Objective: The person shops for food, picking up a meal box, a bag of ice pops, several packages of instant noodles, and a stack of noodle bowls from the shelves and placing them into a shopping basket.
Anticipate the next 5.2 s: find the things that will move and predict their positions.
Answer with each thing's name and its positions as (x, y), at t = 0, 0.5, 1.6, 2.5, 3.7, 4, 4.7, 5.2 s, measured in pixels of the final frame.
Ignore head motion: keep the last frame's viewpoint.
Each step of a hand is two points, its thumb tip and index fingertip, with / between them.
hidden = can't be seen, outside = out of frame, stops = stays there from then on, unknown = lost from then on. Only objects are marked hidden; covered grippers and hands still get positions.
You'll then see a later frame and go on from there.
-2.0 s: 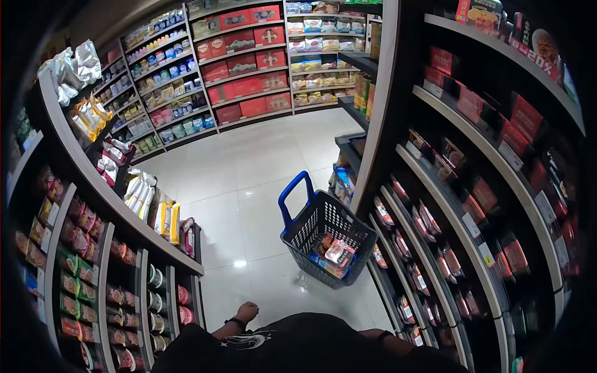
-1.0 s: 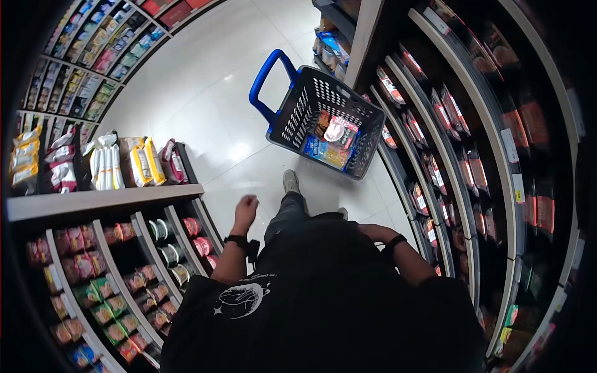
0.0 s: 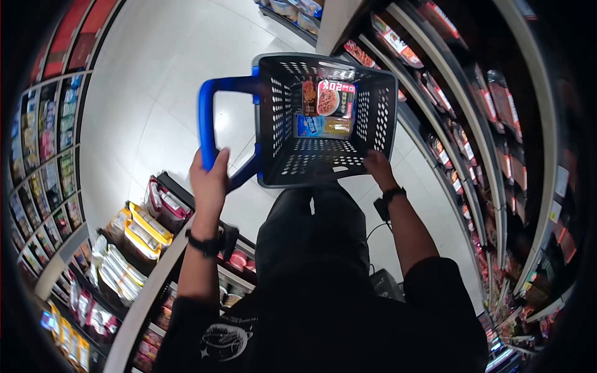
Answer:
gray shopping basket with blue handle: (324, 119) (319, 106) (332, 103) (292, 280) (292, 280) (268, 232) (334, 199) (350, 182)
black rice meal box with pink 20% label: (335, 99) (335, 99) (331, 99) (336, 275) (292, 238) (364, 249) hidden hidden
left hand: (224, 149)/(221, 156) (224, 146)/(220, 156) (226, 149)/(222, 153) (283, 299)/(276, 276) (208, 274)/(253, 245) (221, 196)/(190, 164) (231, 164)/(221, 154) (235, 159)/(226, 150)
right hand: (364, 160)/(368, 153) (342, 118)/(351, 114) (343, 109)/(348, 105) (348, 320)/(364, 296) (302, 321)/(326, 278) (355, 330)/(351, 294) (548, 308)/(557, 275) unknown

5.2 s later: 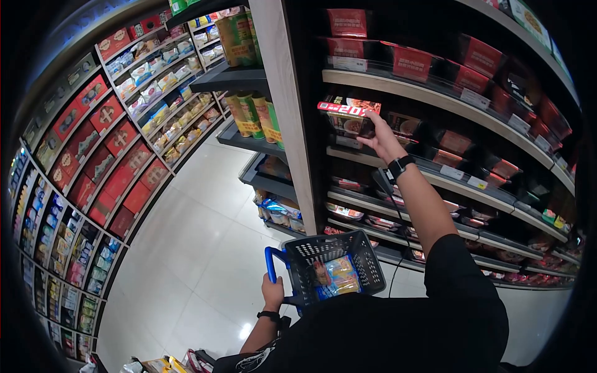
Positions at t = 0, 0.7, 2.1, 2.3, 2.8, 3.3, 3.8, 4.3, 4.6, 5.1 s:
gray shopping basket with blue handle: (333, 269) (335, 266) (319, 254) (317, 253) (318, 254) (326, 256) (325, 271) (333, 269) stops
red and black hot pot meal box: (322, 273) (322, 273) (322, 273) (322, 273) (322, 271) (338, 272) (340, 272) (330, 316) (334, 317) (327, 301)
left hand: (280, 278)/(275, 276) (281, 277)/(275, 275) (280, 277)/(272, 276) (282, 275)/(270, 276) (284, 272)/(271, 274) (281, 275)/(274, 273) (283, 276)/(275, 271) (305, 307)/(313, 301) (309, 316)/(319, 313) (303, 309)/(315, 307)
right hand: (368, 111)/(364, 114) (367, 114)/(369, 113) (332, 278)/(333, 282) (323, 279)/(323, 286) (326, 274)/(325, 276) (343, 276)/(343, 274) (351, 285)/(357, 286) (353, 332)/(359, 331) (372, 329)/(370, 331) (353, 336)/(355, 323)

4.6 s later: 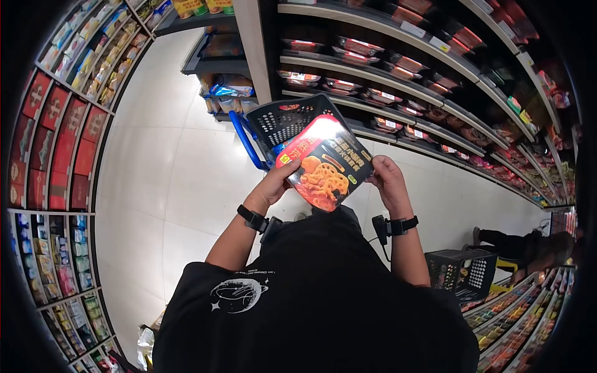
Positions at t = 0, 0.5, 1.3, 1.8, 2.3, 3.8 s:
red and black hot pot meal box: (325, 162) (311, 148) (400, 92) (413, 82) (404, 70) hidden
left hand: (298, 159)/(306, 158) (289, 153)/(300, 153) (396, 107)/(389, 102) (409, 80)/(396, 74) (386, 52)/(388, 63) (239, 124)/(225, 119)
right hand: (375, 161)/(373, 165) (356, 173)/(350, 163) (435, 127)/(421, 109) (440, 113)/(428, 95) (430, 97)/(443, 71) unknown

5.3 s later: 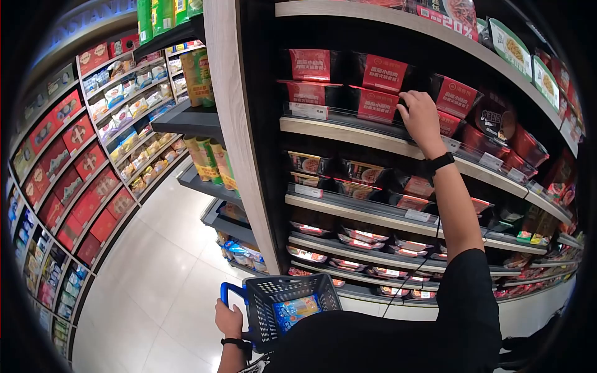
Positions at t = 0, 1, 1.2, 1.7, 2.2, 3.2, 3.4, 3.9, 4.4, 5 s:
gray shopping basket with blue handle: (291, 308) (293, 305) (292, 304) (286, 309) (287, 311) (290, 327) (286, 325) (260, 326) (240, 322) (234, 307)
left hand: (234, 307)/(221, 301) (235, 309)/(222, 303) (236, 308)/(221, 301) (231, 311)/(225, 307) (229, 310)/(226, 307) (240, 331)/(234, 326) (238, 329)/(235, 327) (209, 317)/(208, 316) (188, 294)/(187, 293) (176, 303)/(174, 303)
right hand: (401, 103)/(402, 93) (406, 107)/(404, 99) (403, 141)/(402, 125) (382, 340)/(383, 337) (360, 341)/(360, 342) outside outside outside outside (265, 360)/(266, 359)

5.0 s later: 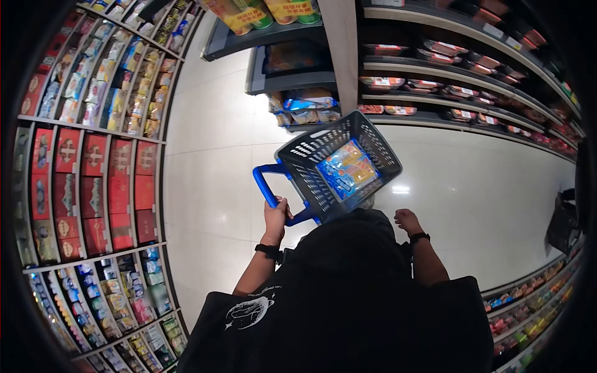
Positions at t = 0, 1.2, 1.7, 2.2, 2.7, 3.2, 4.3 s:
gray shopping basket with blue handle: (339, 166) (308, 146) (273, 143) (280, 129) (300, 140) (308, 156) (313, 152)
blue bag of ice pops: (354, 180) (354, 180) (354, 180) (354, 180) (354, 180) (326, 164) (324, 165)
left hand: (284, 198)/(280, 198) (248, 140)/(245, 144) (239, 137)/(238, 139) (242, 134)/(240, 135) (238, 141)/(233, 143) (246, 135)/(244, 142) (238, 139)/(237, 142)
right hand: (396, 214)/(395, 213) (381, 212)/(380, 212) (365, 200)/(366, 201) (348, 176)/(351, 174) (339, 174)/(344, 169) (342, 170)/(343, 162) (335, 174)/(337, 172)

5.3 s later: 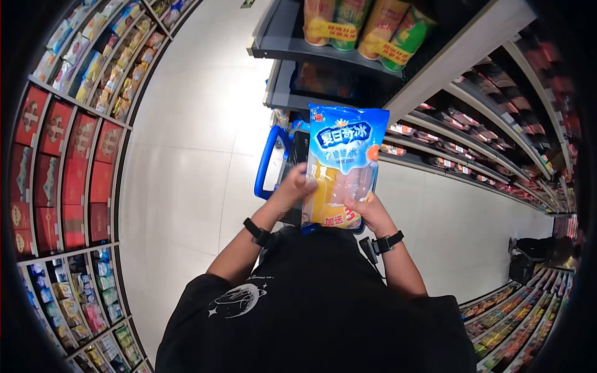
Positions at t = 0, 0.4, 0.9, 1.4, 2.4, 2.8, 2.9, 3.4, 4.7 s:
gray shopping basket with blue handle: (298, 173) (298, 173) (312, 187) (311, 176) (314, 164) (313, 162) (313, 160) (311, 164) (310, 184)
blue bag of ice pops: (341, 168) (314, 173) (321, 170) (326, 118) (322, 81) (322, 81) hidden hidden hidden
left hand: (316, 184)/(311, 166) (301, 183)/(310, 169) (265, 160)/(253, 150) (265, 167)/(260, 165) (265, 165)/(261, 164) (267, 166)/(262, 164) (268, 166)/(264, 164) (264, 171)/(250, 167) (270, 166)/(264, 165)
right hand: (344, 201)/(342, 184) (340, 175)/(332, 165) (333, 163)/(325, 159) (338, 111)/(328, 108) (347, 211)/(346, 213) (342, 203)/(341, 203) (342, 203)/(342, 204) (332, 196)/(337, 196) (326, 188)/(328, 192)

